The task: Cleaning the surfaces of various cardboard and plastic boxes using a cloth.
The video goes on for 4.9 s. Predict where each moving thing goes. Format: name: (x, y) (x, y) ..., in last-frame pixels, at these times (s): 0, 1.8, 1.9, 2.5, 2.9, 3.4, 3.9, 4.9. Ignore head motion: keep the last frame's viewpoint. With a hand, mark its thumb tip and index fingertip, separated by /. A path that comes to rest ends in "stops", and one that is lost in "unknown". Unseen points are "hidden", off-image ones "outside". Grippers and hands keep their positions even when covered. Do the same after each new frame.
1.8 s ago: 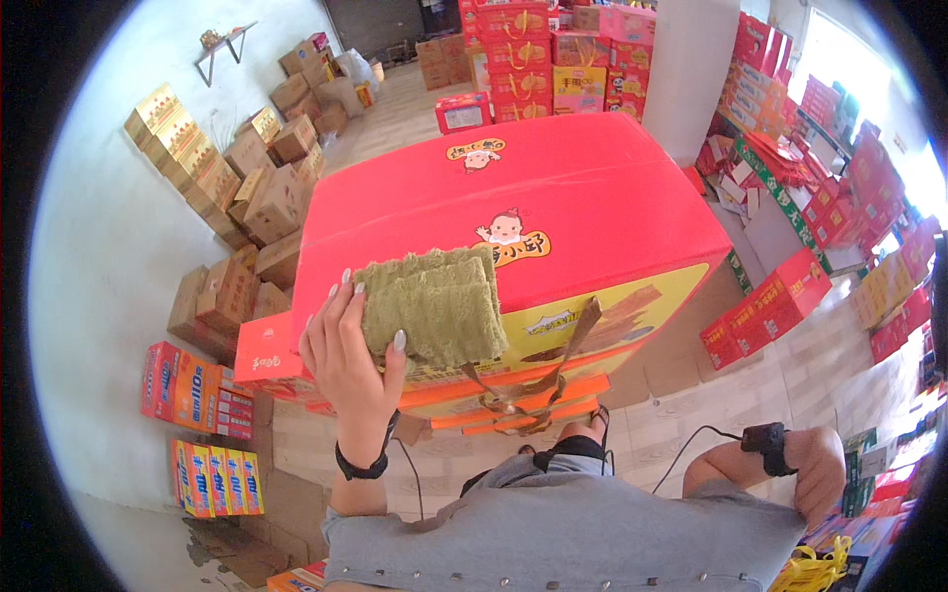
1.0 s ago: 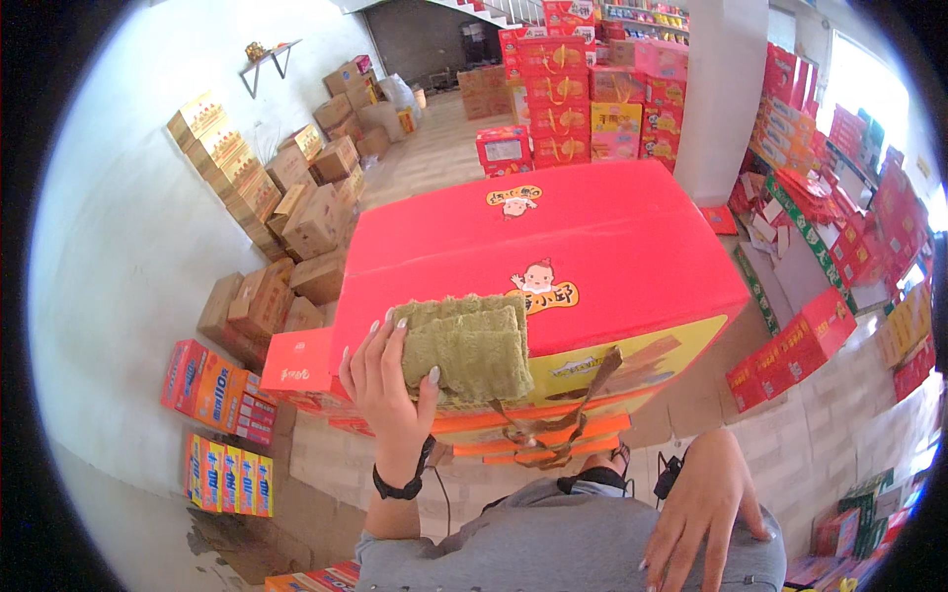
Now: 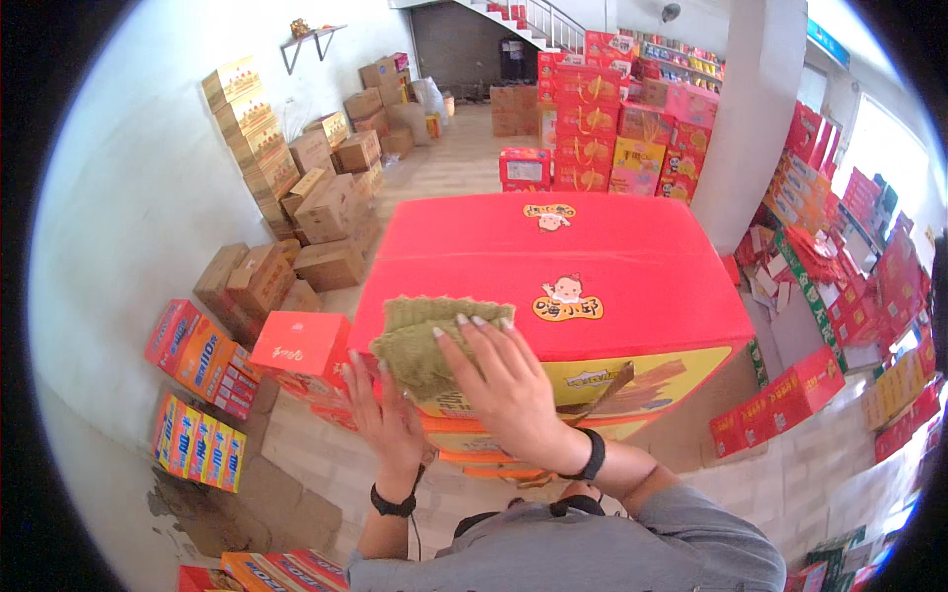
olive green cloth: (432, 340) (648, 353) (643, 356) (673, 320) (690, 269) (649, 187) (605, 145) (566, 120)
left hand: (404, 396)/(385, 362) (688, 383)/(676, 355) (691, 382)/(682, 357) (710, 318)/(704, 299) (683, 270)/(679, 259) (647, 188)/(643, 183) (602, 151)/(599, 146) (559, 118)/(559, 118)
right hand: (468, 377)/(447, 331) (662, 392)/(656, 373) (655, 396)/(644, 381) (689, 322)/(682, 320) (684, 266)/(677, 269) (652, 189)/(639, 184) (619, 151)/(607, 146) (569, 121)/(565, 121)

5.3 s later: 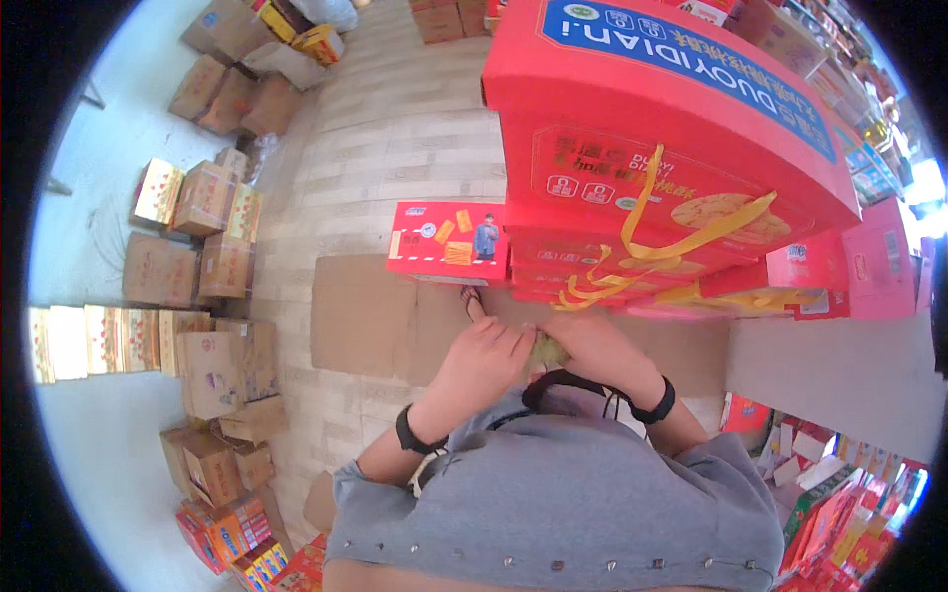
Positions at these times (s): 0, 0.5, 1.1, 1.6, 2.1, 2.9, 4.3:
olive green cloth: (548, 352) (563, 220) (550, 256) (569, 250) (652, 274) (693, 263) (639, 277)
left hand: (518, 360)/(530, 330) (516, 231)/(538, 207) (515, 251)/(533, 240) (551, 263)/(552, 252) (635, 295)/(639, 265) (672, 284)/(689, 267) (515, 21)/(529, 14)
right hand: (557, 357)/(541, 329) (568, 243)/(572, 219) (562, 262)/(568, 246) (583, 266)/(577, 241) (657, 287)/(657, 268) (682, 284)/(690, 262) (642, 279)/(656, 262)

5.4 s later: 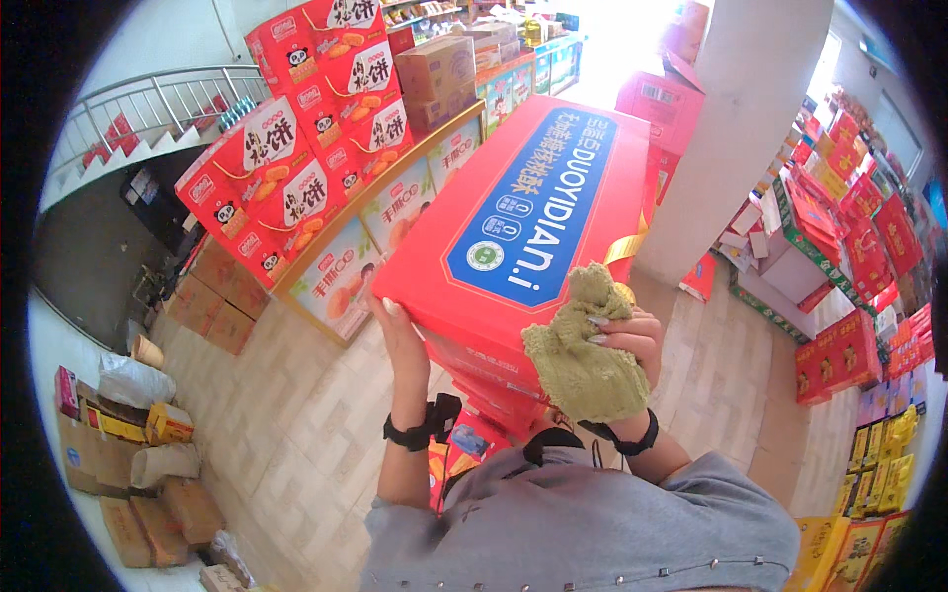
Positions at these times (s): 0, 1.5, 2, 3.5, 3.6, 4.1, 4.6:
olive green cloth: (585, 349) (575, 381) (554, 315) (453, 272) (488, 287) (535, 312) (536, 310)
left hand: (383, 294)/(376, 268) (592, 454)/(583, 367) (530, 383)/(547, 353) (444, 322)/(440, 260) (485, 337)/(488, 275) (548, 383)/(536, 304) (544, 371)/(536, 309)
right hand: (572, 353)/(597, 335) (571, 401)/(574, 356) (585, 371)/(574, 310) (452, 353)/(442, 306) (482, 374)/(474, 326) (531, 394)/(516, 356) (517, 385)/(511, 357)

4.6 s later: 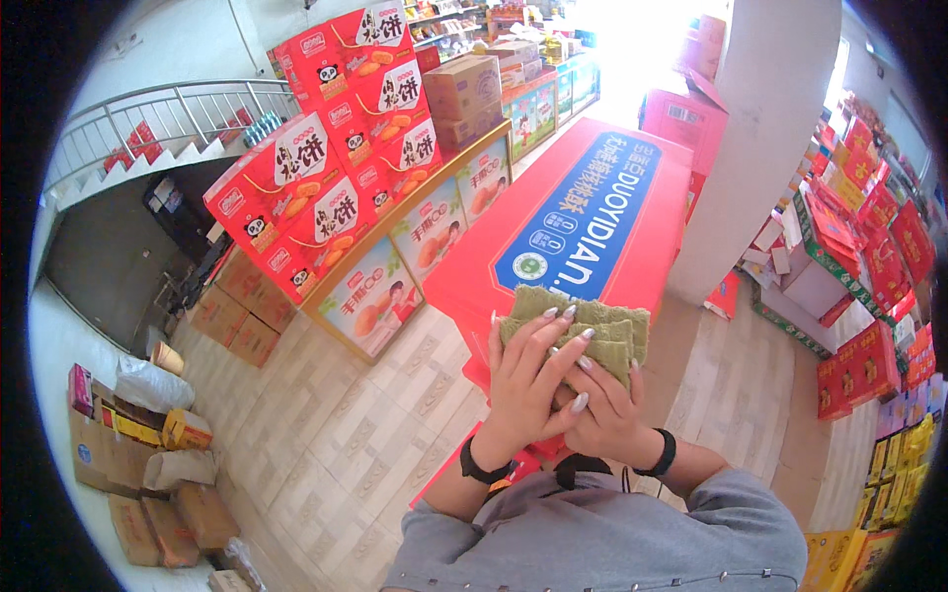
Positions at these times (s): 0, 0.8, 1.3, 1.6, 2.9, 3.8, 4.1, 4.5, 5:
olive green cloth: (581, 334) (589, 311) (580, 359) (587, 342) (593, 351) (586, 355) stops
left hand: (589, 393)/(582, 333) (579, 326)/(581, 296) (554, 334)/(566, 308) (559, 330)/(568, 305) (562, 335)/(573, 305) (557, 328)/(567, 304) (557, 332)/(569, 304) (554, 332)/(565, 306) (549, 336)/(559, 310)
right hand: (561, 407)/(555, 379) (608, 474)/(594, 451) outside outside unknown

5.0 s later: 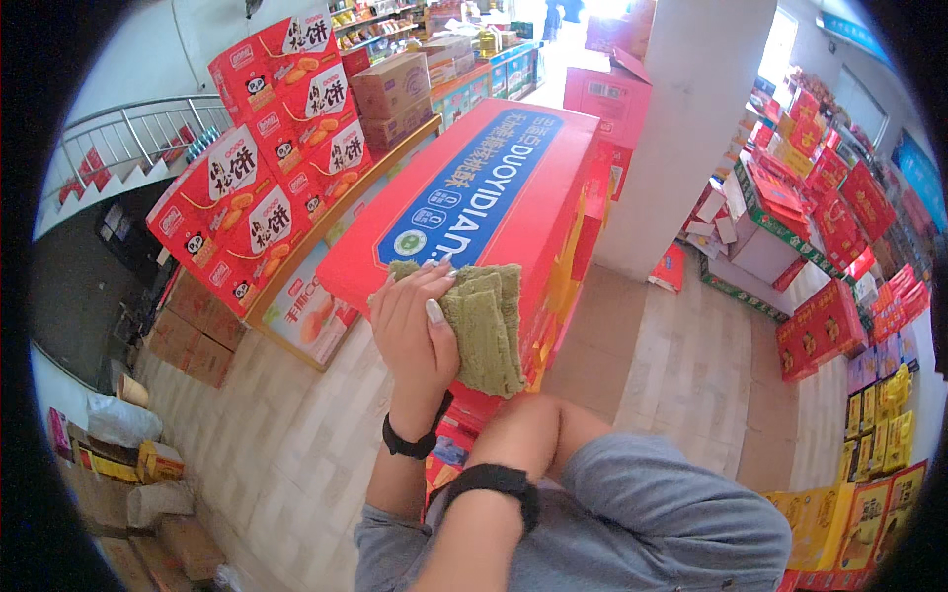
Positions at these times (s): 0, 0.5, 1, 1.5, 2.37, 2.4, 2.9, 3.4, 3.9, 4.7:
olive green cloth: (474, 323) (470, 306) (485, 379) (496, 518) (384, 565) (365, 567) (271, 546) (213, 463) (175, 328) (176, 220)
left hand: (438, 308)/(447, 282) (464, 327)/(455, 296) (496, 398)/(475, 369) (501, 533)/(496, 496) (376, 580)/(375, 567) (363, 581)/(363, 569) (273, 555)/(267, 538) (209, 471)/(212, 464) (167, 335)/(172, 321) (161, 247)/(167, 230)

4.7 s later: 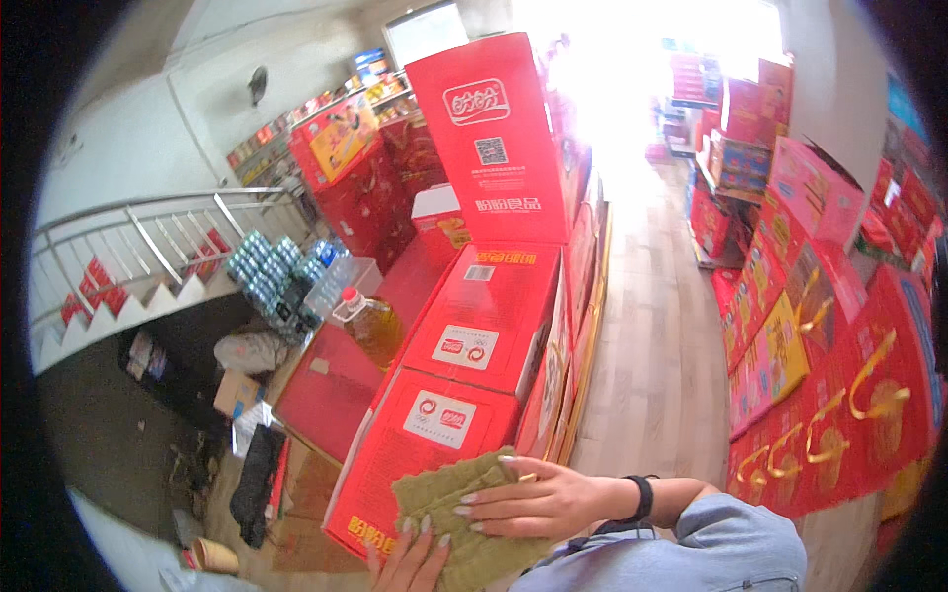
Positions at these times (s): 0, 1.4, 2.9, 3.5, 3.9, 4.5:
olive green cloth: (467, 518) (521, 347) (528, 334) (531, 333) (534, 345) (518, 414)
left hand: outside/(438, 543) (534, 396)/(507, 359) (539, 379)/(525, 331) (544, 378)/(526, 331) (556, 381)/(540, 338) (538, 460)/(505, 419)
right hand: (513, 532)/(485, 525) (548, 360)/(535, 339) (562, 364)/(548, 327) (562, 372)/(549, 331) (566, 395)/(553, 350) (548, 459)/(534, 418)

